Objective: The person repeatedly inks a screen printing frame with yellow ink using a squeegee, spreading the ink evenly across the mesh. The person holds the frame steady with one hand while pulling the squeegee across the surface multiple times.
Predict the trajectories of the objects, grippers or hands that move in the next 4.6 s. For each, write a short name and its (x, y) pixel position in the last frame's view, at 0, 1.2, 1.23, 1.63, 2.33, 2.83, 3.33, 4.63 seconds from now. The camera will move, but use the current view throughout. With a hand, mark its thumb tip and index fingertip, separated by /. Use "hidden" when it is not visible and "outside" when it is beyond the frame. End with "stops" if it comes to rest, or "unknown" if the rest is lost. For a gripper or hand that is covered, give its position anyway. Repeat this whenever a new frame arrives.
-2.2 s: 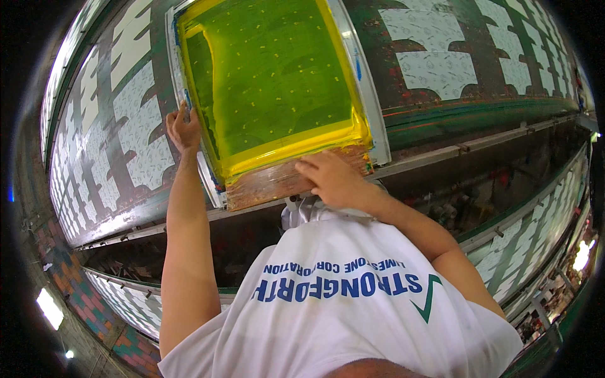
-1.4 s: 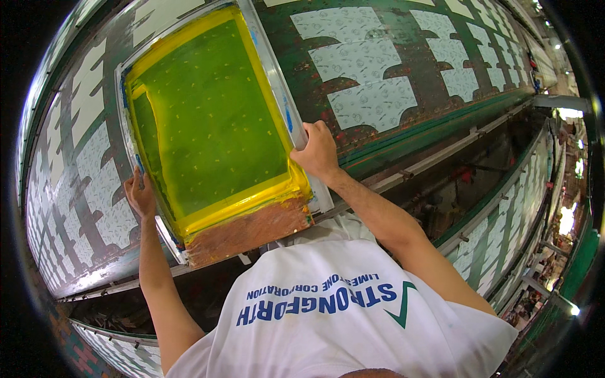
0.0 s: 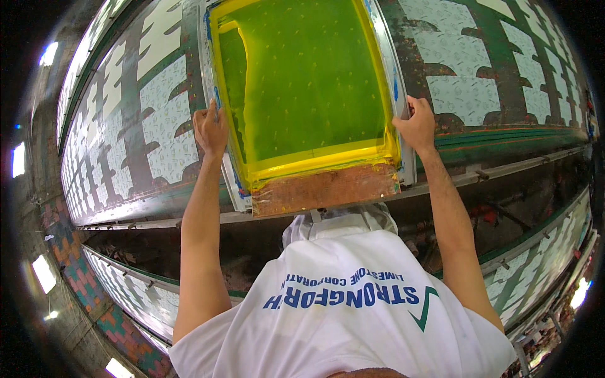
wooden squeegee: (324, 189) (330, 168) (328, 165) (302, 62) (287, 25) outside (276, 35) (326, 167)
left hand: (221, 111)/(214, 100) (227, 109)/(222, 102) (226, 109)/(221, 103) (226, 105)/(223, 109) (221, 115)/(221, 106) (223, 119)/(223, 103) (220, 117)/(218, 102) (232, 103)/(224, 93)
right hand: (397, 117)/(407, 100) (334, 175)/(322, 161) (332, 169)/(322, 156) (314, 69)/(306, 59) (298, 28)/(294, 21) outside (288, 33)/(284, 30) (333, 178)/(324, 168)

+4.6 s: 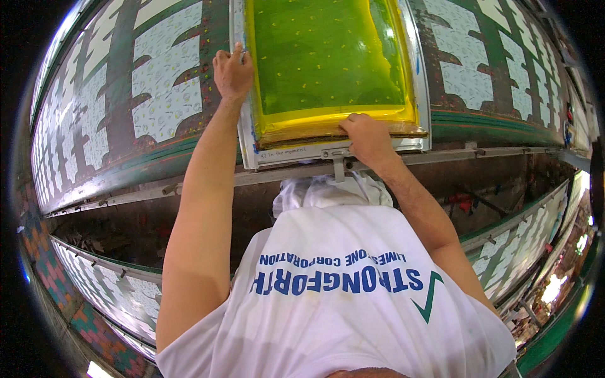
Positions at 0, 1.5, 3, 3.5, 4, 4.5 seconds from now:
screen printing frame with green mesh: (326, 49) (329, 36) (458, 58) (463, 64) (453, 65) (456, 64)
wooden squeegee: (342, 130) (339, 153) (466, 142) (469, 140) (470, 133) (463, 97)
left hand: (247, 55)/(240, 45) (229, 65)/(220, 56) (399, 47)/(391, 36) (400, 51)/(395, 40) (404, 50)/(401, 39) (398, 57)/(402, 41)
right hand: (354, 139)/(345, 128) (413, 96)/(426, 82) (493, 108)/(498, 99) (493, 119)/(499, 104) (478, 139)/(474, 125) (469, 105)/(467, 92)

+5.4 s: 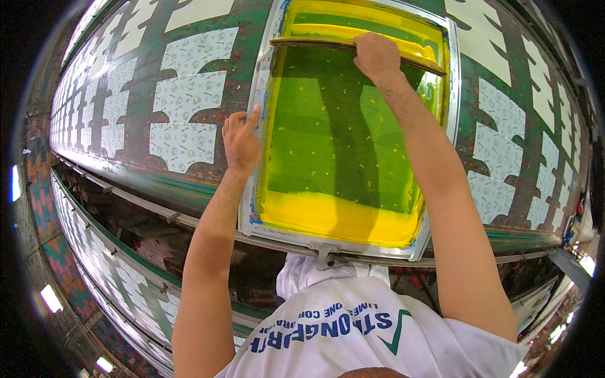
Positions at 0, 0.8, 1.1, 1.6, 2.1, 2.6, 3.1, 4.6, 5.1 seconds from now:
screen printing frame with green mesh: (350, 123) (349, 121) (346, 122) (349, 134) (354, 133) (352, 127) (342, 119) (488, 158) (492, 164)
wooden squeegee: (359, 48) (378, 18) (385, 63) (378, 158) (349, 216) (341, 229) (328, 226) (463, 250) (468, 251)
left hand: (246, 129)/(258, 107) (242, 128)/(254, 109) (245, 125)/(256, 105) (257, 116)/(264, 99) (271, 113)/(265, 95) (260, 111)/(256, 95) (254, 113)/(249, 96) (424, 143)/(425, 127) (437, 151)/(438, 136)
right hand: (360, 53)/(364, 47) (376, 21)/(380, 18) (376, 62)/(382, 61) (375, 163)/(380, 159) (356, 225)/(351, 212) (344, 243)/(342, 225) (397, 223)/(410, 205) (506, 211)/(514, 204) (509, 213)/(515, 205)

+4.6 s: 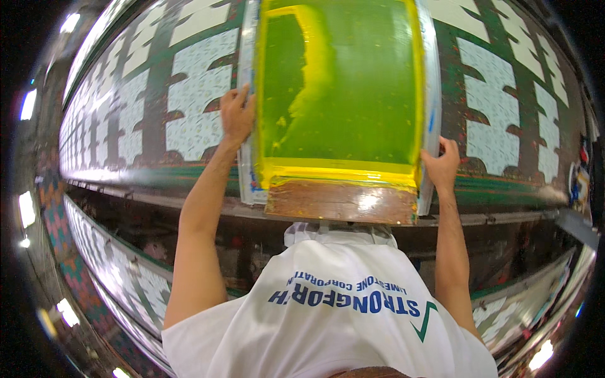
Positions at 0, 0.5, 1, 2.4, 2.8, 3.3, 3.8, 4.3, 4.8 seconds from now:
screen printing frame with green mesh: (338, 85) (354, 90) (352, 105) (351, 98) (352, 101) (349, 102) (350, 103) (349, 106) (355, 105)
wooden squeegee: (340, 202) (355, 205) (341, 202) (357, 18) (354, 18) (353, 8) (352, 108) (353, 176) (351, 189)
left hand: (252, 98)/(247, 85) (266, 100)/(260, 87) (272, 99)/(266, 86) (272, 104)/(267, 90) (270, 105)/(265, 91) (270, 103)/(265, 90) (267, 96)/(267, 87) (276, 94)/(268, 83) (273, 96)/(265, 83)
right hand: (424, 150)/(436, 138) (436, 153)/(446, 142) (390, 196)/(396, 173) (357, 22)/(354, 15) (353, 21)/(356, 15) (346, 6)/(347, 4) (361, 110)/(354, 105) (361, 180)/(357, 173) (358, 199)/(351, 188)

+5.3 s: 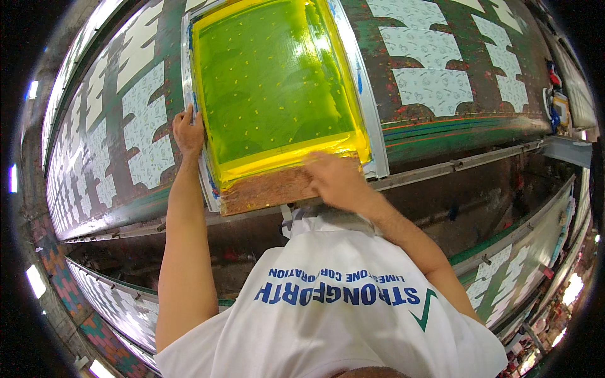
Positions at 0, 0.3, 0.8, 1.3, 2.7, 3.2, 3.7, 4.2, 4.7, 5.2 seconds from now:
screen printing frame with green mesh: (272, 83) (272, 83) (274, 79) (343, 54) (412, 71) (420, 67) (419, 62) (414, 61) (414, 67) (412, 67)
wooden squeegee: (291, 185) (291, 187) (293, 189) (363, 166) (446, 155) (446, 142) (436, 100) (393, 2) (392, 3) outside
left hand: (198, 114)/(191, 105) (197, 115)/(189, 106) (197, 118)/(189, 107) (241, 83)/(232, 72) (350, 74)/(341, 62) (358, 67)/(346, 56) (353, 67)/(349, 56) (345, 80)/(347, 60) (344, 82)/(349, 59) (342, 84)/(347, 61)
right hand: (319, 180)/(312, 157) (364, 120)/(379, 101) (365, 120)/(377, 101) (430, 101)/(439, 85) (471, 155)/(467, 136) (457, 150)/(449, 133) (445, 106)/(438, 94) (397, 6)/(396, 2) (395, 5)/(392, 1) outside

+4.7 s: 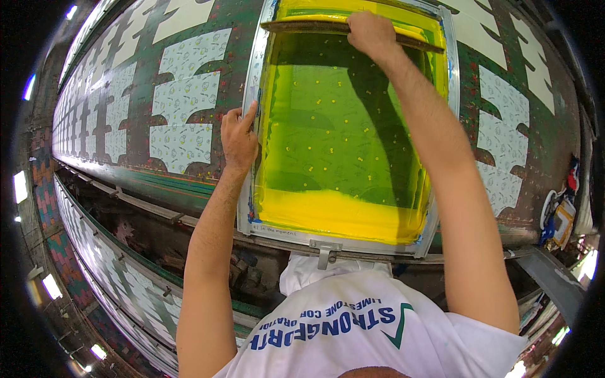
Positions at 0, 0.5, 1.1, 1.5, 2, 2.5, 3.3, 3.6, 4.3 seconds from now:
screen printing frame with green mesh: (348, 121) (347, 120) (347, 126) (351, 127) (352, 127) (348, 121) (356, 123) (361, 120) (472, 144)
wooden squeegee: (354, 30) (380, 19) (373, 124) (346, 213) (343, 220) (339, 241) (335, 237) (336, 241) (444, 244)
left hand: (246, 126)/(256, 103) (244, 128)/(255, 104) (249, 119)/(259, 98) (257, 110)/(263, 92) (264, 106)/(261, 91) (253, 108)/(251, 92) (249, 109)/(247, 94) (247, 111)/(244, 96) (378, 110)/(379, 92)
right hand: (355, 34)/(357, 28) (378, 10)/(381, 8) (373, 130)/(377, 126) (357, 218)/(350, 206) (355, 229)/(349, 217) (346, 255)/(339, 237) (419, 199)/(440, 183) (424, 205)/(445, 186) (499, 207)/(511, 193)

